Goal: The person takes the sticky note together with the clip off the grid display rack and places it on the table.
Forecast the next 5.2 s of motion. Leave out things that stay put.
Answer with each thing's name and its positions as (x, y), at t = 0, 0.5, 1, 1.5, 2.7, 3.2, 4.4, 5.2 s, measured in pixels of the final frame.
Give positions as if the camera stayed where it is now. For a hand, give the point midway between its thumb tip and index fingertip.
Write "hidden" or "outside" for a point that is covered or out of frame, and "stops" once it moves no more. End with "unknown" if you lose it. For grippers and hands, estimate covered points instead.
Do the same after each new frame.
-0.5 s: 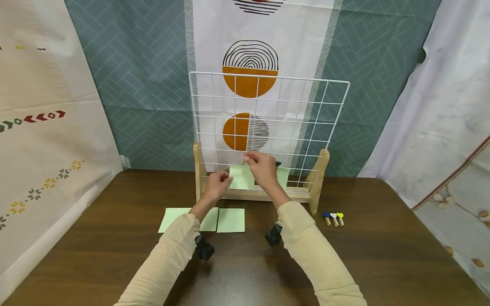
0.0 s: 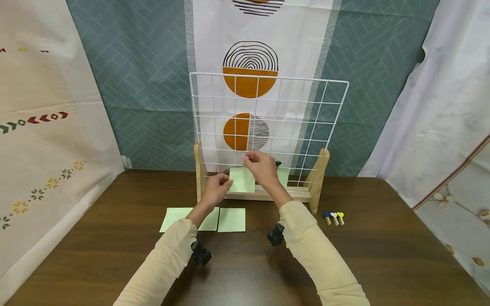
light green sticky note: (242, 180) (244, 187) (255, 200) (260, 210) (260, 217) stops
wooden clip with pink top: (247, 160) (253, 165) (267, 174) (292, 186) (350, 215) stops
left hand: (230, 181) (232, 188) (241, 201) (245, 209) (247, 218) (246, 217) (239, 212) (234, 202)
right hand: (242, 157) (248, 162) (263, 173) (288, 186) (346, 213) (346, 215) (344, 204) (315, 191)

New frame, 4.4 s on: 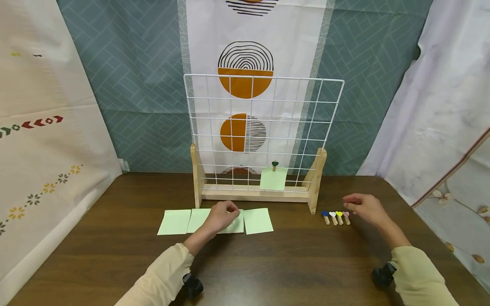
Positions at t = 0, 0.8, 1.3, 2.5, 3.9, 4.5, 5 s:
left hand: (236, 213) (231, 203) (254, 193) (261, 181) (261, 180) (262, 182) (261, 186)
right hand: (342, 204) (312, 191) (290, 175) (272, 159) (271, 164) (271, 159) (274, 160)

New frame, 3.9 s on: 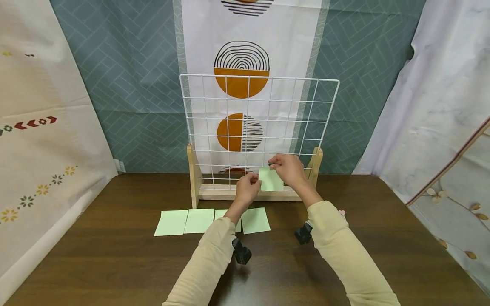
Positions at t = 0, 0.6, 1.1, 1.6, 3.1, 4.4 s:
light green sticky note: (271, 179) (271, 180) (271, 184) (272, 195) (282, 214) (284, 219)
wooden clip with dark green top: (272, 166) (270, 161) (274, 161) (286, 163) (340, 201) (350, 215)
left hand: (258, 180) (259, 182) (258, 186) (259, 197) (269, 215) (269, 216)
right hand: (268, 164) (268, 159) (271, 160) (282, 161) (337, 199) (348, 213)

